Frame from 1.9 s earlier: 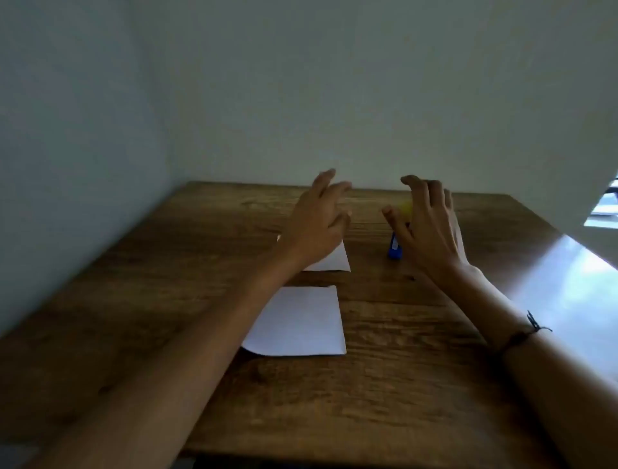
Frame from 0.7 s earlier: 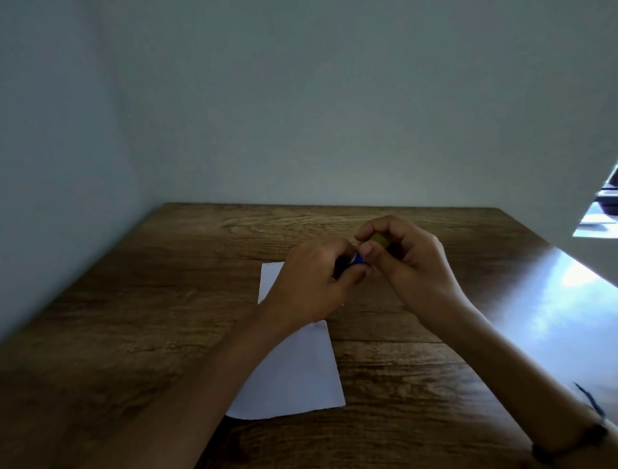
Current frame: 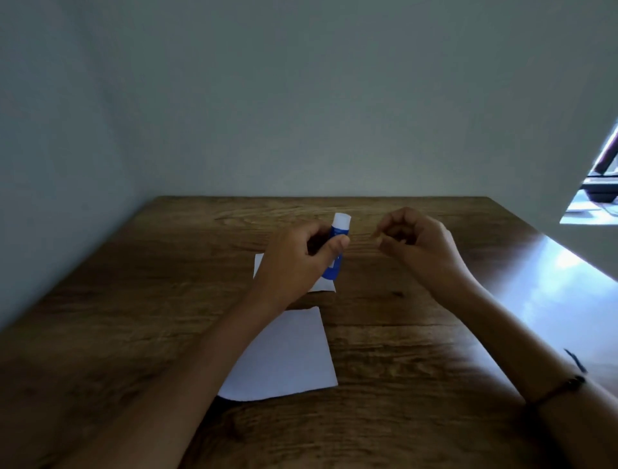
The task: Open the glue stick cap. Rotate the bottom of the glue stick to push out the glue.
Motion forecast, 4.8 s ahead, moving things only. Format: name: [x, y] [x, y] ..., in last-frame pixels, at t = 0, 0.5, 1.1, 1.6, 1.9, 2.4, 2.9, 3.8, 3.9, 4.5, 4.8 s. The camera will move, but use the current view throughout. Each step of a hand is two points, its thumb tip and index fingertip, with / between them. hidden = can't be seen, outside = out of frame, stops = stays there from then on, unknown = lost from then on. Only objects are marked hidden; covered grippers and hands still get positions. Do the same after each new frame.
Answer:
blue glue stick: [336, 247] [334, 245] [332, 239] [327, 230] stops
yellow glue stick cap: [382, 238] [381, 258] hidden hidden hidden [383, 250] stops
left hand: [346, 234]/[340, 236] [343, 232]/[341, 225] [336, 223]/[334, 214] [330, 215]/[330, 212] [332, 217]/[333, 216] [334, 217]/[336, 218] [335, 217]/[336, 217] [335, 218]/[337, 216] [335, 218]/[337, 216] [335, 221]/[335, 216] [331, 221]/[330, 214]
right hand: [375, 239]/[379, 225] [372, 256]/[373, 229] [327, 273]/[330, 248] [337, 257]/[326, 245] [341, 249]/[320, 252] [334, 258]/[321, 249] [342, 246]/[319, 254] [338, 251]/[320, 247] [337, 253]/[319, 250] [338, 248]/[318, 251] [340, 249]/[316, 252]

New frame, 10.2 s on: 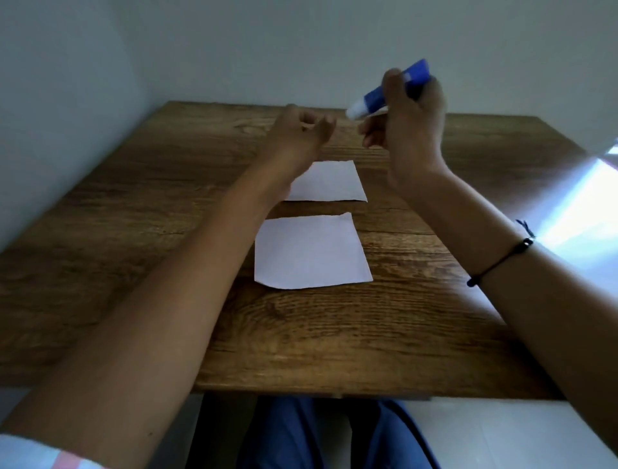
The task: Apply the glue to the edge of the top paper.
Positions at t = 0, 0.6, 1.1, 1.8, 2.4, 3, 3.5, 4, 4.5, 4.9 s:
blue glue stick: [388, 90] [355, 124] [350, 130] [354, 133] [359, 142] [366, 154] [374, 158] [389, 132] [381, 128] [367, 132]
left hand: [335, 113]/[329, 123] [345, 183]/[339, 161] [346, 185]/[339, 163] [345, 184]/[338, 166] [347, 185]/[338, 163] [346, 183]/[335, 162] [346, 183]/[329, 167] [333, 176]/[315, 173] [344, 182]/[326, 155] [355, 189]/[313, 171]
right hand: [392, 73]/[391, 85] [344, 117]/[358, 105] [339, 124]/[353, 109] [342, 128]/[356, 113] [346, 135]/[359, 122] [354, 146]/[366, 132] [363, 147]/[374, 136] [380, 120]/[395, 110] [371, 118]/[385, 106] [356, 124]/[370, 109]

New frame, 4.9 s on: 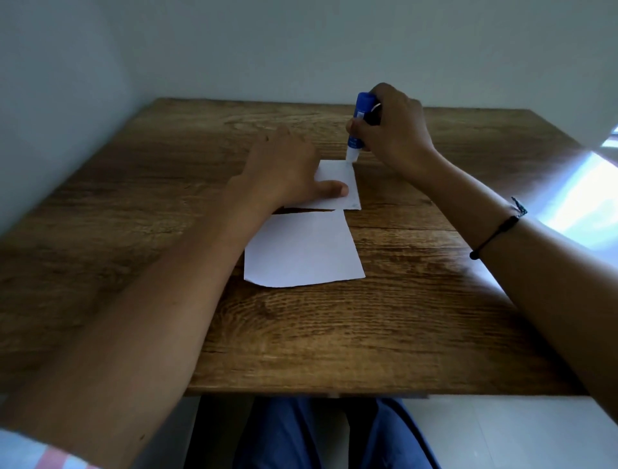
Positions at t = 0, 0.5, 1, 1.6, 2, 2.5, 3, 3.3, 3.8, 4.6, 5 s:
blue glue stick: [359, 127] [354, 130] [359, 141] [366, 160] [385, 142] [406, 131] [381, 130] [355, 120] [346, 128] [370, 151] [376, 153]
white paper square: [323, 185] [325, 184] [325, 184] [325, 184] [338, 176] [340, 177] [330, 184] stops
left hand: [347, 185]/[306, 167] [330, 195]/[315, 160] [336, 192]/[313, 163] [336, 191]/[312, 165] [337, 178]/[305, 165] [332, 171]/[311, 167] [333, 184]/[325, 178] [332, 182]/[338, 167] [332, 181]/[338, 166] [329, 181]/[336, 164] [333, 179]/[334, 159]
right hand: [348, 118]/[361, 103] [344, 126]/[355, 110] [347, 133]/[359, 120] [352, 152]/[366, 135] [375, 130]/[387, 117] [398, 117]/[414, 103] [373, 120]/[387, 105] [345, 112]/[359, 96] [335, 121]/[349, 107] [355, 145]/[372, 128] [364, 142]/[375, 129]

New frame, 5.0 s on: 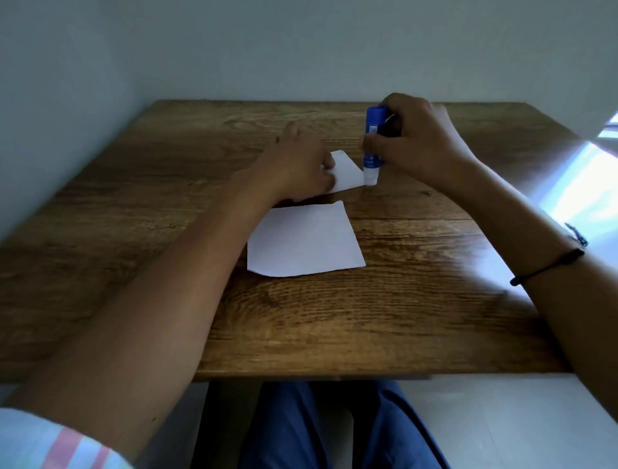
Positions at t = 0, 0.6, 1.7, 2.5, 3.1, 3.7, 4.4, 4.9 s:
blue glue stick: [374, 146] [376, 121] [356, 125] [363, 146] [368, 161] [371, 162] [412, 126] [430, 130]
left hand: [332, 173]/[332, 154] [331, 179]/[352, 161] [347, 181]/[349, 161] [346, 180]/[339, 164] [343, 180]/[333, 170] [350, 186]/[338, 164] [347, 175]/[333, 170] [346, 181]/[336, 166]
right hand: [362, 135]/[372, 122] [365, 111]/[380, 99] [345, 120]/[358, 105] [351, 138]/[364, 123] [352, 149]/[363, 134] [354, 152]/[367, 137] [405, 132]/[428, 116] [421, 141]/[415, 120]

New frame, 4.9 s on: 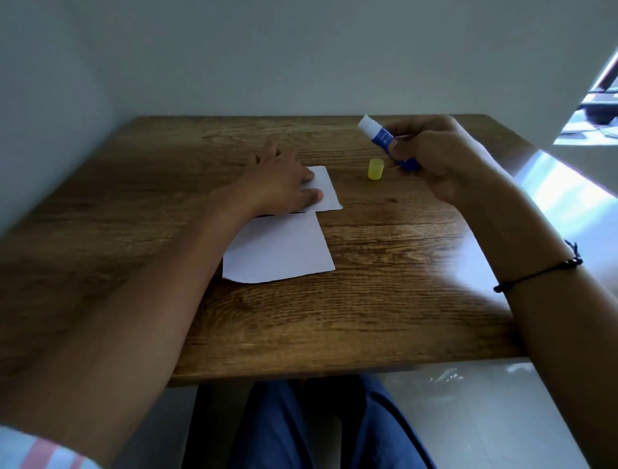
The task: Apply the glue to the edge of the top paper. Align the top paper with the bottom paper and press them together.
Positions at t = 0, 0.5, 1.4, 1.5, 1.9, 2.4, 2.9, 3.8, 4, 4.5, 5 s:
blue glue stick: [388, 143] [379, 164] stops
white paper square: [305, 190] [305, 190] [305, 190] [305, 190] [305, 190] [296, 194] [293, 245] [294, 275] stops
white paper square: [276, 248] [276, 248] [276, 248] [276, 248] [278, 246] [312, 249] [339, 206] [295, 238] [294, 242] stops
left hand: [319, 190]/[311, 177] [319, 191]/[308, 180] [320, 192]/[310, 178] [320, 191]/[307, 181] [311, 190]/[303, 194] [311, 196]/[306, 187] [305, 212]/[295, 212] [242, 201]/[253, 192] [226, 213]/[243, 198] [241, 229]/[248, 195] [248, 228]/[254, 194]
right hand: [385, 152]/[378, 133] [372, 176]/[372, 152] [385, 178]/[391, 179] [378, 179]/[377, 192] [289, 215]/[304, 198] [336, 211]/[336, 212] [382, 218]/[376, 212] [327, 227]/[312, 212] [323, 231]/[308, 212] [321, 228]/[304, 210] [319, 227]/[306, 213]

